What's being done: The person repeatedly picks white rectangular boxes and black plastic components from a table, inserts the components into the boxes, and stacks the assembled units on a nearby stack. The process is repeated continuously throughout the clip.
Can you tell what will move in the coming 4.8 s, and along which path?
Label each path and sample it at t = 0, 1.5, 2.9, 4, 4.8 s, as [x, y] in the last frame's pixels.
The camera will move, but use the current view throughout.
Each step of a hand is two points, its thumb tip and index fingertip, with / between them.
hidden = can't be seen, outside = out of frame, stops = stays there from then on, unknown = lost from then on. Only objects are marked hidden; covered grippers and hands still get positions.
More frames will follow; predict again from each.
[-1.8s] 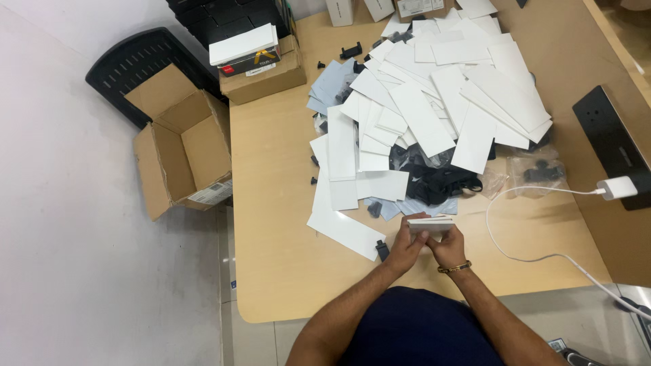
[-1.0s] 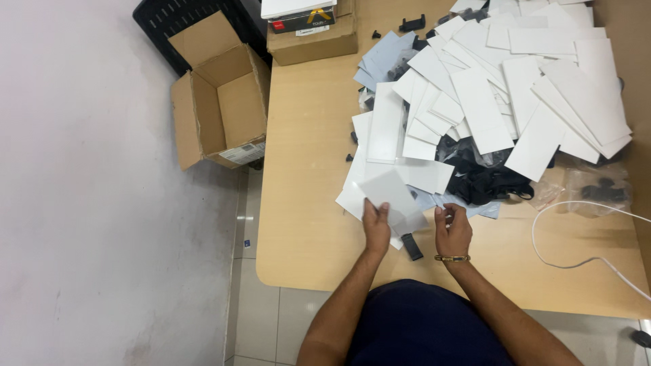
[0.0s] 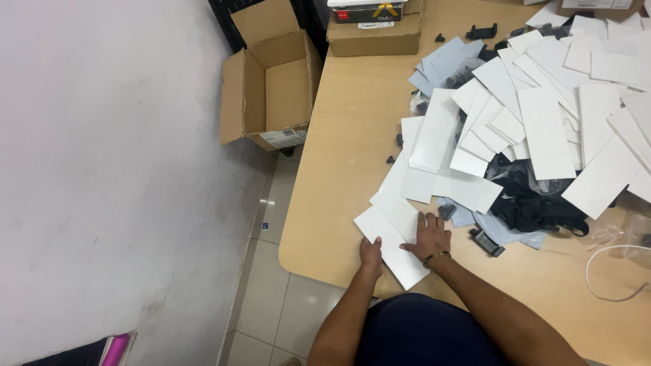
stack of flat white boxes: [392, 247] [422, 228] [386, 163] outside outside
left hand: [380, 238]/[377, 236] [406, 218]/[410, 211] [385, 164]/[385, 159] [322, 20]/[316, 15] [415, 195]/[410, 175]
right hand: [402, 247]/[422, 214] [431, 235]/[439, 219] [428, 147]/[427, 137] [378, 18]/[397, 4] [436, 159]/[447, 148]

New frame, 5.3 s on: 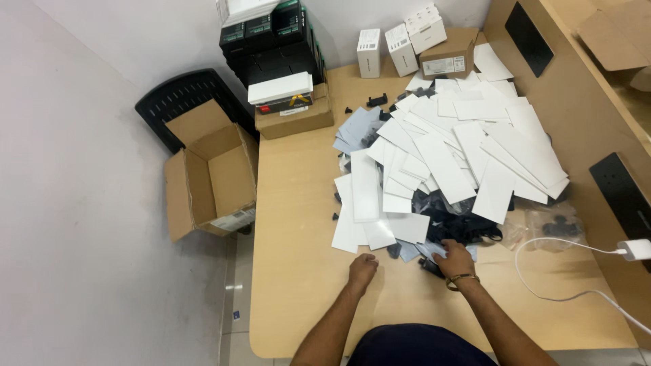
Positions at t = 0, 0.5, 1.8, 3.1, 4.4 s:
stack of flat white boxes: [365, 185] [365, 185] [360, 171] [350, 232] [351, 257]
left hand: [376, 262]/[374, 258] [388, 251]/[389, 248] [368, 204]/[350, 204] [353, 258]/[339, 250] [337, 250]/[349, 242]
right hand: [433, 254]/[444, 241] [420, 215]/[421, 218] [402, 226]/[406, 220] [353, 247]/[356, 236] [356, 242]/[368, 250]

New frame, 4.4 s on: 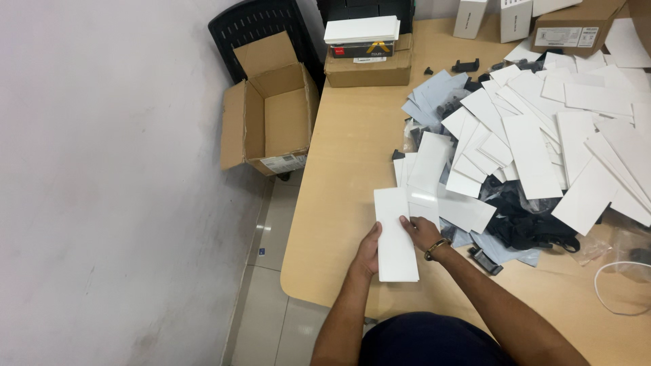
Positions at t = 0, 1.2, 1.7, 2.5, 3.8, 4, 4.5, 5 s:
stack of flat white boxes: [396, 235] [393, 211] [377, 222] [450, 226] [473, 243] [464, 242] [446, 232] [446, 232]
few flat white boxes: [428, 171] [431, 153] [438, 194] hidden hidden hidden hidden hidden
left hand: [380, 223]/[393, 219] [379, 203]/[390, 200] [366, 218]/[367, 211] [445, 240]/[441, 218] [460, 247]/[460, 234] [458, 244]/[456, 230] [442, 234]/[437, 217] [442, 235]/[438, 218]
right hand: [400, 220]/[409, 231] [420, 181]/[450, 157] [429, 200]/[444, 188] [451, 240]/[459, 227] [479, 246]/[482, 235] [510, 227]/[514, 222] [551, 241]/[618, 204] [528, 237]/[528, 216]

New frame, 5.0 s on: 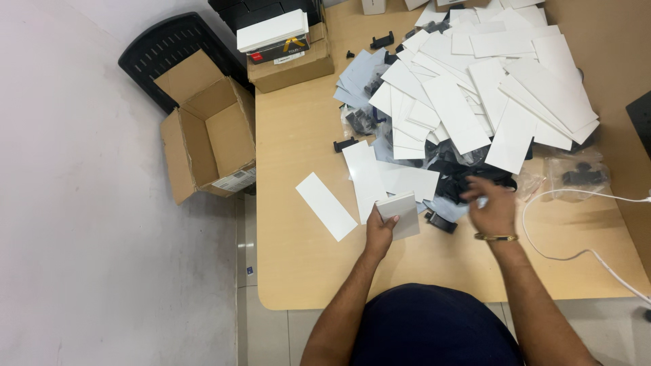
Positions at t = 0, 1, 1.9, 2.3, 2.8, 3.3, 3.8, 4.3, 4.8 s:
stack of flat white boxes: [398, 215] [420, 213] [417, 209] [426, 213] [424, 207] [426, 212] [424, 223] [410, 220] [372, 215]
flat white box: [327, 206] [321, 197] [345, 187] [370, 174] [371, 182] hidden hidden hidden hidden
few flat white boxes: [364, 181] [364, 181] [364, 181] [376, 182] [376, 187] hidden hidden hidden hidden
flat white box: [406, 181] [406, 181] [406, 181] [406, 181] [406, 181] [406, 181] [406, 181] [406, 181] [382, 169]
left hand: [398, 217]/[390, 201] [346, 209]/[307, 211] [356, 202]/[349, 196] [371, 193]/[354, 187] [376, 198]/[369, 185] [416, 228]/[408, 211] [425, 235]/[409, 216] [408, 223]/[403, 211] [367, 212]/[366, 207]
right hand: [471, 199]/[468, 178] [420, 205]/[430, 202] [418, 201]/[428, 202] [426, 205]/[437, 204] [425, 204]/[429, 199] [426, 224]/[429, 208] [421, 233]/[427, 215] [409, 209]/[413, 201] [409, 191]/[419, 170]

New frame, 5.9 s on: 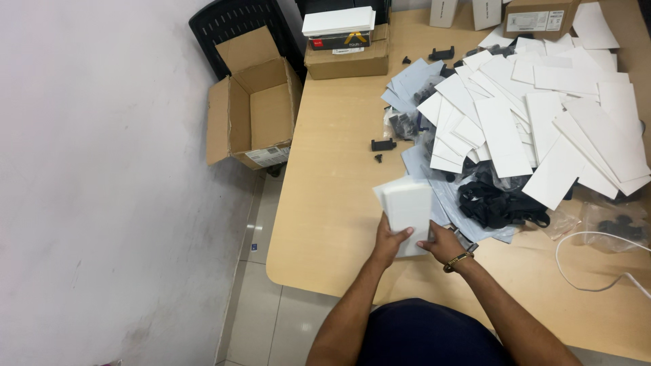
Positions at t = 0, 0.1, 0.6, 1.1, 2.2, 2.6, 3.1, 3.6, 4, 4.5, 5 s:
stack of flat white boxes: [408, 216] [425, 221] [430, 240] [429, 237] [431, 241] [422, 243] [385, 224] [354, 102] [334, 44] [333, 40] [333, 26]
left hand: [412, 230]/[400, 207] [422, 236]/[410, 214] [431, 249]/[422, 229] [416, 234]/[421, 223] [412, 225]/[418, 232] [413, 213]/[413, 226] [407, 191]/[392, 188] [311, 112]/[323, 121] [303, 56]/[297, 61] [311, 49]/[297, 35] [340, 67]/[329, 53]
right hand: [418, 242]/[422, 222] [422, 248]/[428, 237] [431, 254]/[436, 238] [422, 245]/[428, 233] [448, 239]/[435, 235] [435, 241]/[440, 228] [426, 214]/[424, 214] [395, 103]/[397, 106] [359, 49]/[373, 45] [349, 55]/[361, 33] [369, 63]/[380, 42]

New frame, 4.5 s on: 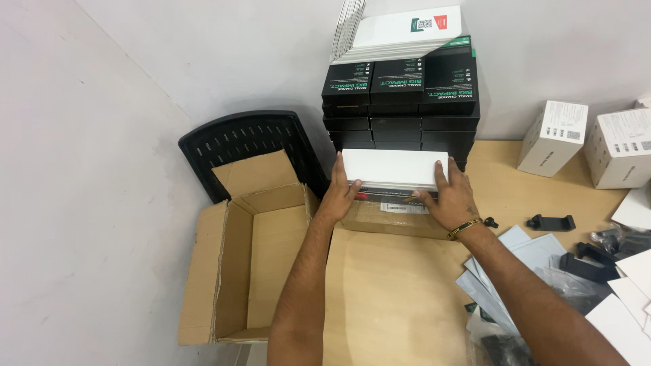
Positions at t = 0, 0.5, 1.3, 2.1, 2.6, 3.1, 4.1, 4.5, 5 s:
stack of flat white boxes: [395, 168] [410, 162] stops
left hand: [360, 177]/[339, 152] [423, 241]/[405, 215] outside outside outside outside outside outside outside
right hand: [418, 192]/[440, 164] [476, 243]/[503, 215] outside outside outside outside outside outside outside

